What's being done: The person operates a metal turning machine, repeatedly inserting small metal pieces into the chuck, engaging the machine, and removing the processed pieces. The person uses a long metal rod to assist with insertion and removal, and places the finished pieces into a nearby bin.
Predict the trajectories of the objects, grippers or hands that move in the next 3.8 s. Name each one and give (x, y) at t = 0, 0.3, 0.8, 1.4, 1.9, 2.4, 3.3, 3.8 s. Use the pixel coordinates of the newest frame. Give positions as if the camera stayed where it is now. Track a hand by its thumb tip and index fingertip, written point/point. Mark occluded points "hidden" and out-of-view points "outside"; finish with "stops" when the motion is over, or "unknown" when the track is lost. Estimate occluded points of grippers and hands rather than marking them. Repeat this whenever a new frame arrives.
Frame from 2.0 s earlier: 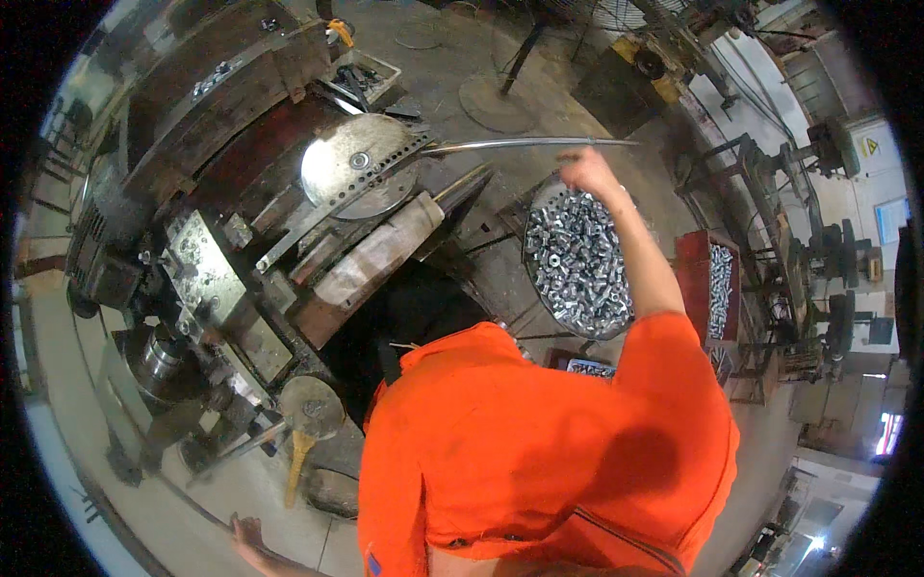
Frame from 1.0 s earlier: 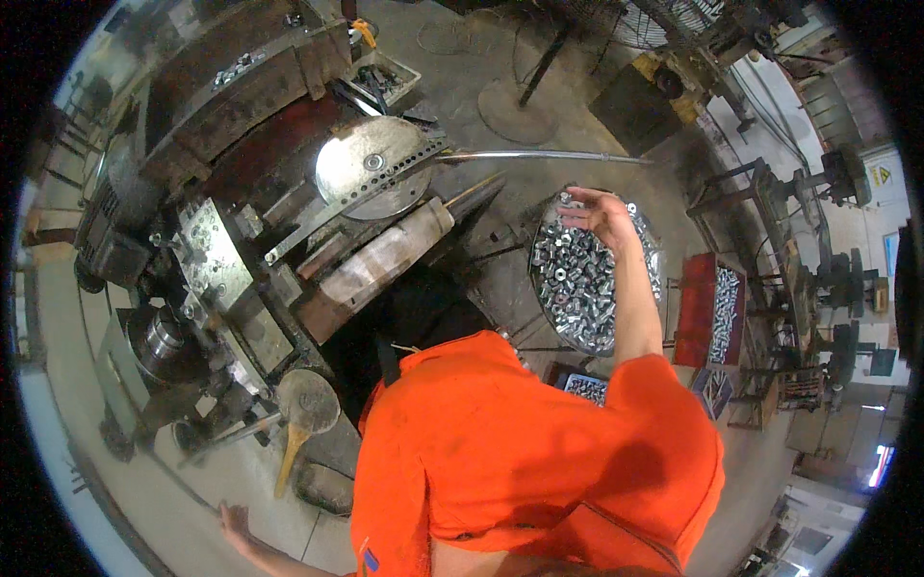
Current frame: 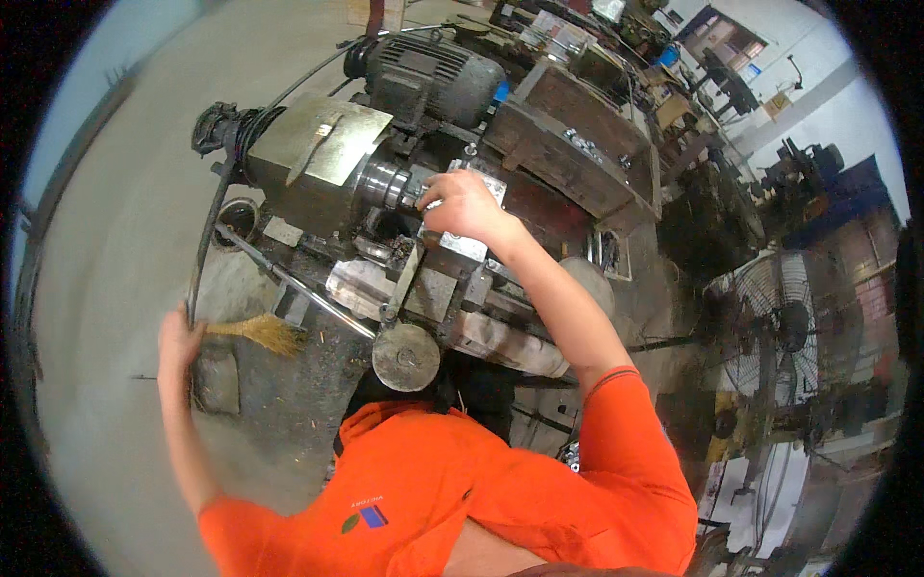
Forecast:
long steel chuck lever: (204, 245) (198, 268) (198, 262) (161, 245) (173, 242) stops
steel feed lever with large disc: (640, 377) (640, 377) (640, 377) (640, 377) (640, 377) (615, 383) (577, 386) (628, 369)
left hand: (203, 320)/(188, 316) (203, 350)/(190, 348) (198, 342)/(186, 345) (138, 303)/(136, 296) (264, 313)/(262, 301) (236, 248)/(238, 257) (251, 244)/(250, 250) (258, 247)/(261, 260)
right hand: (434, 217)/(426, 206) (412, 205)/(410, 203) (408, 172)/(411, 183) (427, 192)/(428, 187) (604, 333)/(604, 325) (618, 421)/(631, 412) (554, 448)/(564, 443) (636, 392)/(658, 376)

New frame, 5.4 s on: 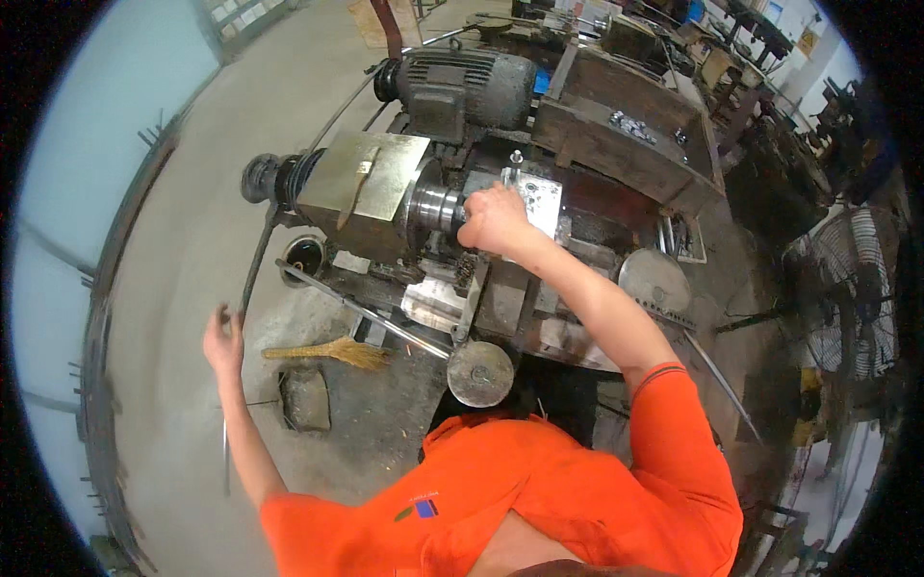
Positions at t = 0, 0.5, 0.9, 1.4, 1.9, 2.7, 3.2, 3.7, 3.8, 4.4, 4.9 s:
long steel chuck lever: (250, 286) (235, 287) (241, 293) (269, 291) (267, 286) (258, 267) (255, 268) (276, 274) (280, 314) stops
small shiny metal piece: (462, 213) hidden hidden hidden (561, 141) hidden hidden hidden hidden hidden hidden
small shiny metal piece: hidden hidden hidden hidden hidden hidden hidden (701, 393) (670, 364) (536, 305) (477, 222)
left hand: (235, 313)/(225, 305) (231, 335)/(222, 343) (246, 353)/(236, 358) (278, 356)/(261, 359) (280, 353)/(274, 354) (265, 328)/(265, 327) (257, 325)/(259, 322) (277, 332)/(261, 314) (333, 304)/(323, 282) (536, 301)/(534, 322) (368, 312)/(359, 284)
right hand: (477, 231)/(481, 222) (454, 233)/(459, 224) (442, 228)/(446, 221) (452, 226)/(458, 219) (563, 163)/(572, 156) (724, 327)/(727, 310) (677, 440)/(681, 439) (703, 414)/(696, 400) (681, 401)/(673, 378) (550, 356)/(536, 331) (497, 264)/(496, 255)

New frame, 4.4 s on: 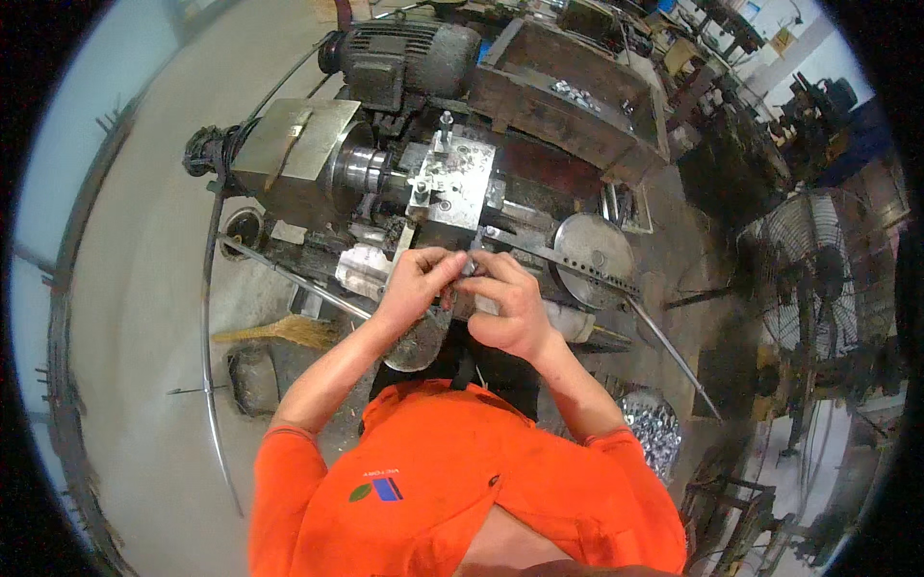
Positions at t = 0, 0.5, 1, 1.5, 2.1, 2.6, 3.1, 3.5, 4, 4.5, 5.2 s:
long steel chuck lever: (206, 286) (206, 286) (207, 275) (171, 273) (181, 263) stops
steel feed lever with large disc: (658, 332) (658, 332) (658, 332) (658, 332) (658, 332) (654, 331) (602, 360) (598, 349) (650, 324) (658, 332) (658, 332)
small shiny metal piece: (468, 265) (410, 183) (387, 167) (408, 173) (398, 178) stops
left hand: (462, 256)/(462, 280) (298, 273)/(291, 245) (223, 347)/(210, 351) (153, 320)/(150, 318) (308, 313)/(298, 300) (274, 287)/(270, 282) (263, 249)/(264, 256) (266, 248)/(267, 255) (269, 251)/(275, 269) (283, 301)/(280, 301) (311, 303)/(300, 307)
right hand: (478, 314)/(463, 288) (426, 222)/(426, 214) (390, 183)/(400, 178) (397, 174)/(411, 174) (554, 246)/(552, 236) (664, 363)/(675, 351) (592, 414)/(602, 410) (583, 415)/(590, 412) (665, 344)/(675, 326) (511, 461)/(503, 412) (552, 357)/(550, 329)

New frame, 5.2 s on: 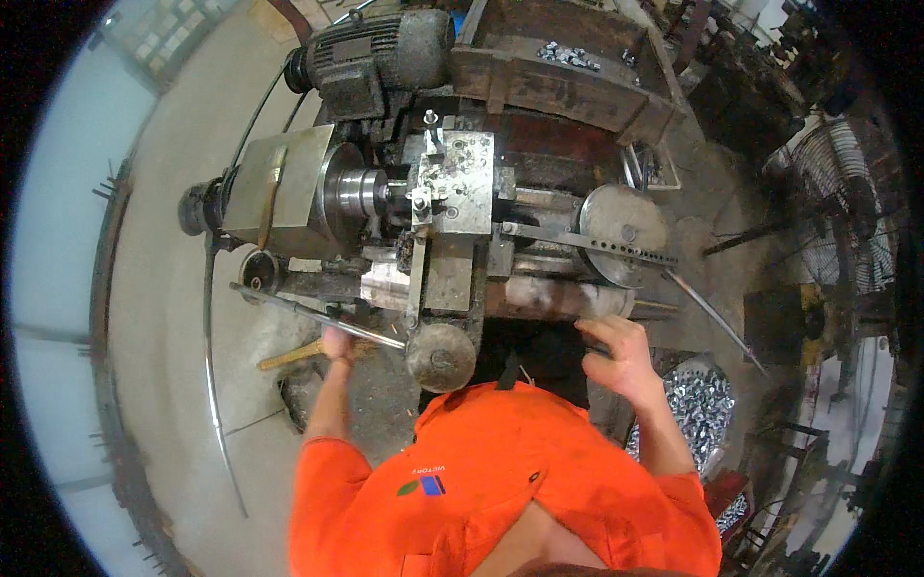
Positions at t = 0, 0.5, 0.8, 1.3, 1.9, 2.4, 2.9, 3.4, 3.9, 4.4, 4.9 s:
long steel chuck lever: (208, 325) (208, 325) (214, 324) (209, 326) (246, 309) (240, 297) (235, 314) (217, 279) (214, 284) (231, 325) (231, 325)
small shiny metal piece: hidden hidden hidden hidden hidden hidden hidden hidden (665, 372) (667, 331) (500, 284)
left hand: (345, 322)/(335, 327) (305, 326)/(296, 316) (216, 360)/(205, 359) (216, 362)/(211, 370) (269, 368)/(262, 374) (259, 342)/(259, 349) (252, 353)/(245, 349) (235, 337)/(239, 338) (238, 339)/(232, 337) (273, 318)/(262, 298) (486, 275)/(500, 283)
right hand: (592, 355)/(586, 327) (467, 237)/(449, 210) (401, 213)/(402, 205) (396, 209)/(402, 198) (405, 205)/(410, 195) (500, 103)/(493, 80) (594, 102)/(591, 72) (706, 344)/(706, 344) (663, 383)/(664, 378) (665, 366)/(667, 342) (525, 346)/(504, 311)

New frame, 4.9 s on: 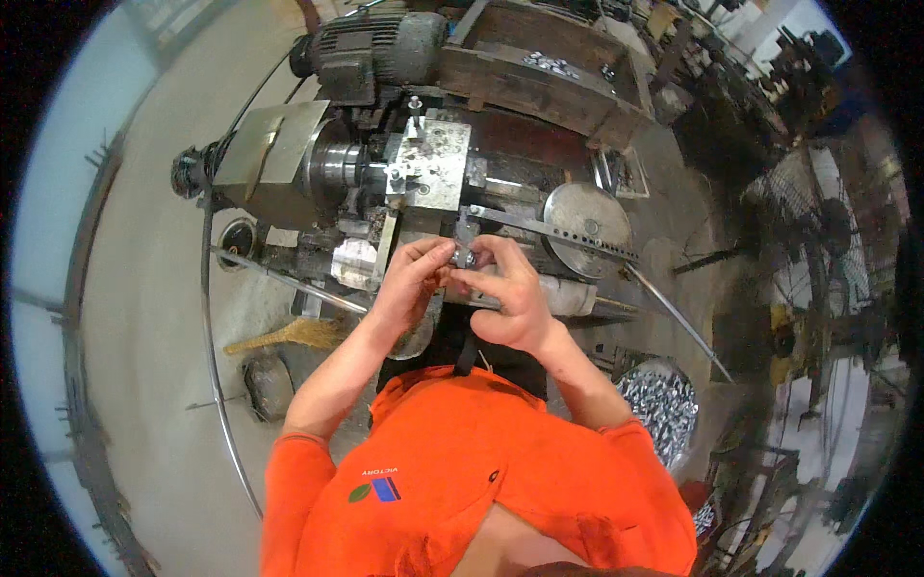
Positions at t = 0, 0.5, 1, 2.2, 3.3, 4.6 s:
long steel chuck lever: (205, 281) (205, 281) (208, 283) (186, 285) stops
steel feed lever with large disc: (664, 300) (664, 300) (664, 300) (664, 300) (611, 327) (670, 298)
small shiny metal piece: (463, 258) (424, 242) (387, 164) (378, 172) stops
left hand: (449, 241)/(462, 251) (406, 248)/(408, 232) (215, 343)/(202, 323) (256, 303)/(248, 300) (260, 254)/(265, 259) (297, 298)/(286, 300)
right hand: (481, 309)/(463, 272) (438, 275)/(413, 256) (385, 176)/(387, 171) (493, 206)/(490, 195) (604, 388)/(611, 384) (606, 337)/(622, 312)

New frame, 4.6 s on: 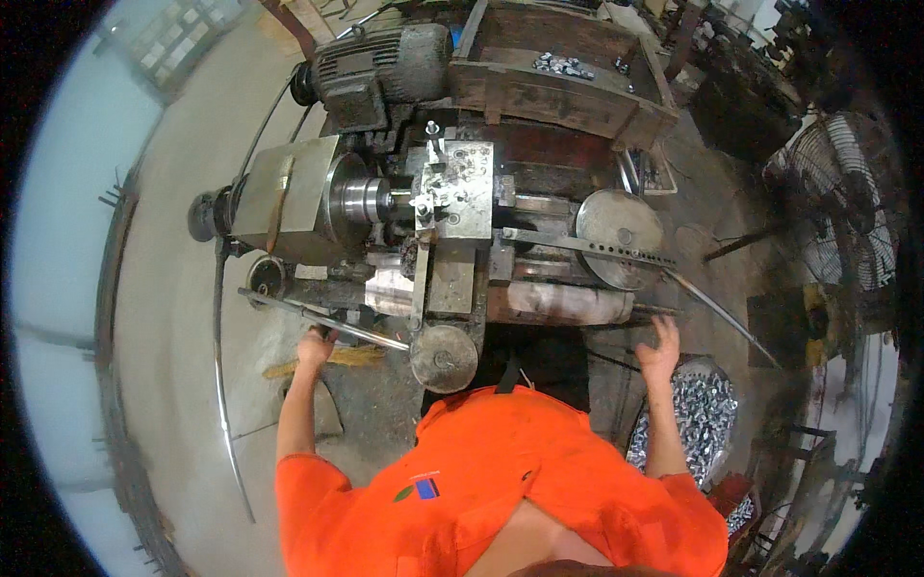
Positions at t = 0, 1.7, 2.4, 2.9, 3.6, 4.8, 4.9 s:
long steel chuck lever: (218, 325) (214, 324) (237, 301) (234, 295) (220, 281) (222, 363) (222, 363)
small shiny metal piece: (399, 199) (400, 196) (456, 139) hidden hidden hidden hidden
left hand: (331, 328)/(320, 331) (220, 367)/(217, 376) (260, 358)/(258, 360) (255, 356)/(253, 353) (238, 344)/(239, 339) (497, 294)/(499, 306) (495, 294)/(496, 302)
right hand: (645, 343)/(660, 317) (399, 219)/(400, 210) (459, 169)/(456, 155) (588, 161)/(584, 125) (684, 380)/(684, 380) (532, 343)/(499, 320) (529, 339)/(496, 324)

